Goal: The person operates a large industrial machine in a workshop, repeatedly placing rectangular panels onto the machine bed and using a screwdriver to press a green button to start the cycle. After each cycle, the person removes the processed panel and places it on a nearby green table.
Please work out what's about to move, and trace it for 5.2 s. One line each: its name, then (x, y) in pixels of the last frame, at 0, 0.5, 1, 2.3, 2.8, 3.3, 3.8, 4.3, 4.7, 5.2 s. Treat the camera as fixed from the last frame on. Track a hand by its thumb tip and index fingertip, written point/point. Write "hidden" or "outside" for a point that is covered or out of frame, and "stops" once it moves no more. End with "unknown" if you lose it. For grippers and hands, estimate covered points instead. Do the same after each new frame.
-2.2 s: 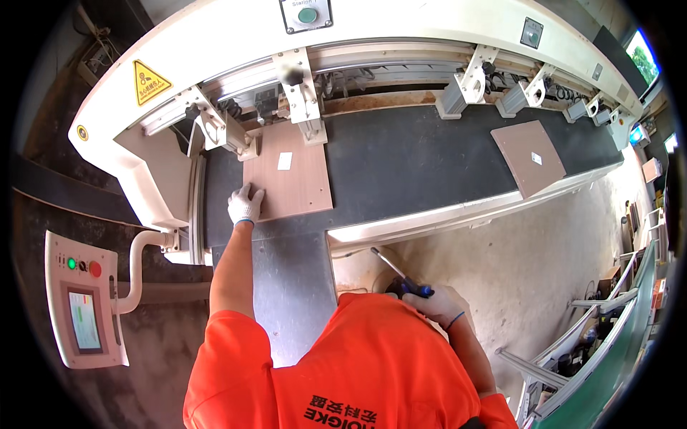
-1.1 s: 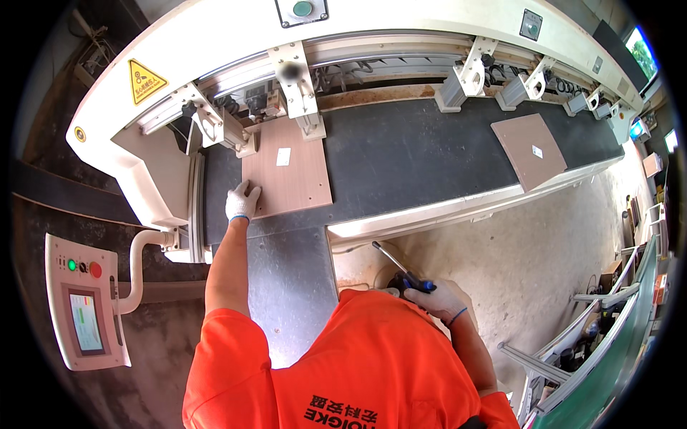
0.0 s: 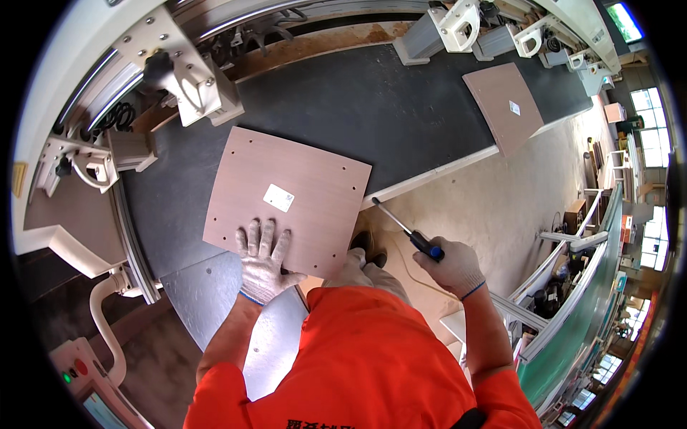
blue-handled air blow gun: (416, 238) (399, 231) (387, 220) (340, 203) (260, 41) (364, 296) (416, 313) (425, 317) (414, 309) (403, 298)
brown drilled panel with white label: (287, 201) (277, 201) (273, 201) (202, 157) (198, 153) (201, 155) (199, 155) hidden hidden hidden
left hand: (302, 277)/(284, 232) (305, 269)/(275, 229) (304, 269)/(274, 230) (242, 194)/(206, 166) (241, 188)/(205, 165) (238, 186)/(204, 163) (248, 168)/(221, 165) (328, 163)/(302, 148) (310, 151)/(283, 138) (262, 148)/(233, 146)
right hand: (415, 255)/(431, 253) (402, 249)/(413, 244) (394, 238)/(412, 239) (342, 224)/(360, 216) (259, 95)/(314, 101) (374, 311)/(385, 303) (404, 324)/(403, 315) (411, 335)/(417, 329) (409, 325)/(417, 315) (401, 316)/(406, 308)

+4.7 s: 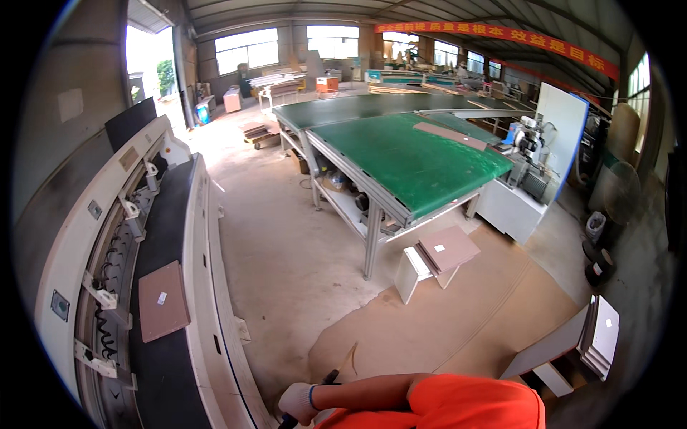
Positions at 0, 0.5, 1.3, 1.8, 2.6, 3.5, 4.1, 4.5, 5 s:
blue-handled air blow gun: (290, 419) (285, 425) (270, 423) outside (143, 268) hidden outside (234, 420) (223, 428)
right hand: (308, 422)/(301, 414) (301, 426)/(301, 419) (284, 428)/(292, 421) outside (140, 282)/(153, 281) unknown

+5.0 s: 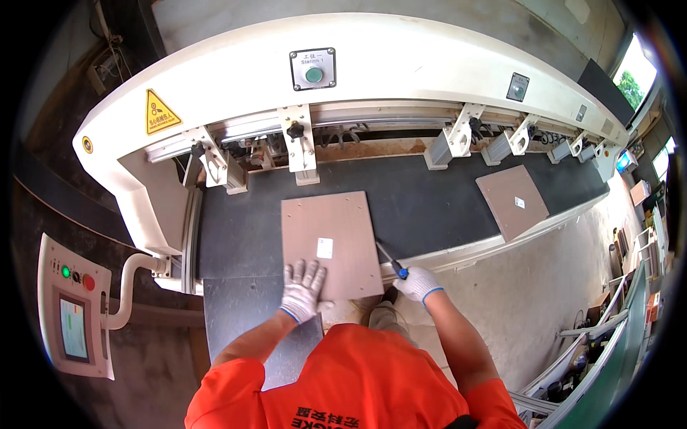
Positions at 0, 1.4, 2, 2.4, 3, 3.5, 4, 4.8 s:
blue-handled air blow gun: (396, 267) (357, 195) (389, 300) (367, 320) stops
brown drilled panel with white label: (330, 245) (275, 214) (273, 213) (275, 214) (275, 213) (275, 213) hidden hidden
left hand: (333, 305)/(320, 268) (272, 260)/(270, 233) (293, 257)/(281, 229) (302, 256)/(286, 228) stops
right hand: (396, 281)/(406, 283) (353, 213)/(372, 213) (388, 312)/(398, 315) (370, 333)/(379, 329) stops

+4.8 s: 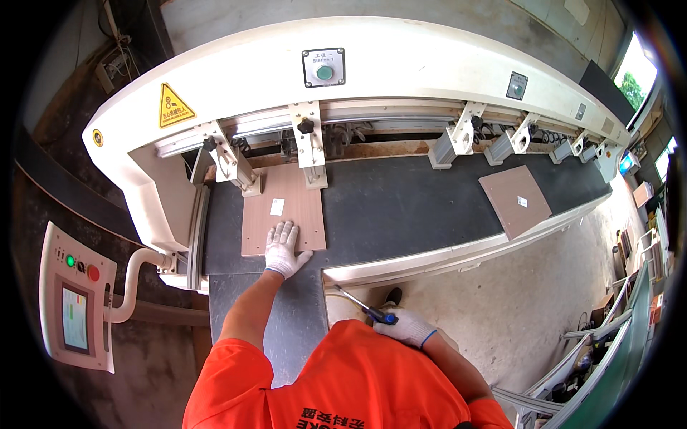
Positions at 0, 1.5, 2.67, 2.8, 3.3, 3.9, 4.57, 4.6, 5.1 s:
blue-handled air blow gun: (376, 314) (425, 313) (458, 307) (461, 288) (476, 266) (518, 225) (518, 338) (517, 340) (416, 418)
brown drilled panel with white label: hidden (284, 210) (337, 219) (377, 229) (445, 245) (520, 201) stops
right hand: (375, 325)/(385, 325) (422, 326)/(427, 327) (454, 317)/(457, 326) (453, 297)/(451, 306) (475, 278)/(471, 279) (514, 229)/(509, 235) (528, 345)/(524, 338) (525, 347)/(520, 337) (419, 423)/(425, 419)

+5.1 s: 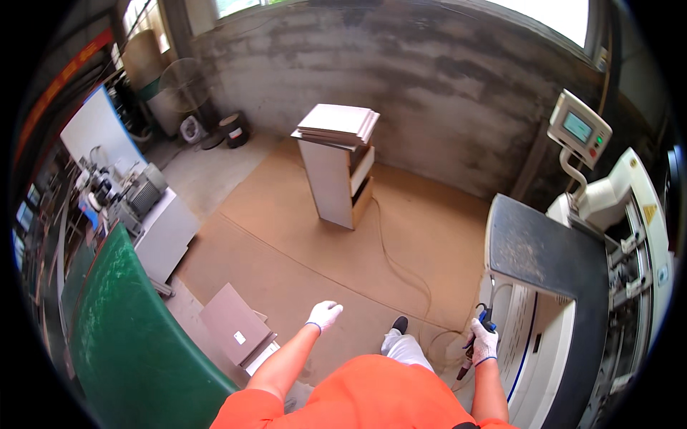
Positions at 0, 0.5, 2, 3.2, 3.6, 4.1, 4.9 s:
blue-handled air blow gun: (485, 320) (444, 264) (479, 283) (534, 357) (604, 320) (642, 296) (523, 357)
brown drilled panel with white label: (336, 119) (336, 119) (394, 196) (589, 282) (592, 285) stops
left hand: (342, 307)/(337, 304) (376, 248)/(368, 250) (386, 207)/(394, 203) (577, 294)/(585, 280) (579, 293)/(589, 280) (580, 293)/(589, 281) (575, 306)/(585, 287)
right hand: (471, 321)/(472, 329) (437, 272)/(440, 276) (468, 281)/(464, 295) (533, 348)/(526, 352) (604, 311)/(601, 321) (640, 289)/(632, 306) (525, 341)/(513, 346)

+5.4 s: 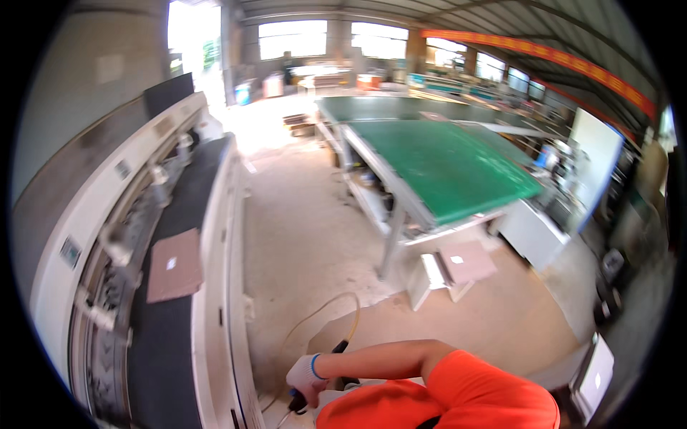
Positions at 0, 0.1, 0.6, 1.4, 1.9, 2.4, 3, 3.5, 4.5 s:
blue-handled air blow gun: (297, 402) (288, 400) (291, 414) outside (252, 420) (252, 428) (259, 415) (265, 418) (262, 420)
left hand: (181, 417)/outside (181, 403)/(165, 415) (181, 389)/(165, 400) outside outside outside outside stops
right hand: (318, 404)/(315, 395) (307, 407)/(310, 400) (306, 422)/(304, 418) outside/(265, 428) (270, 422)/(270, 417) (268, 426)/(268, 422) (270, 422)/(272, 412) (274, 423)/(274, 416) (273, 427)/(269, 417)

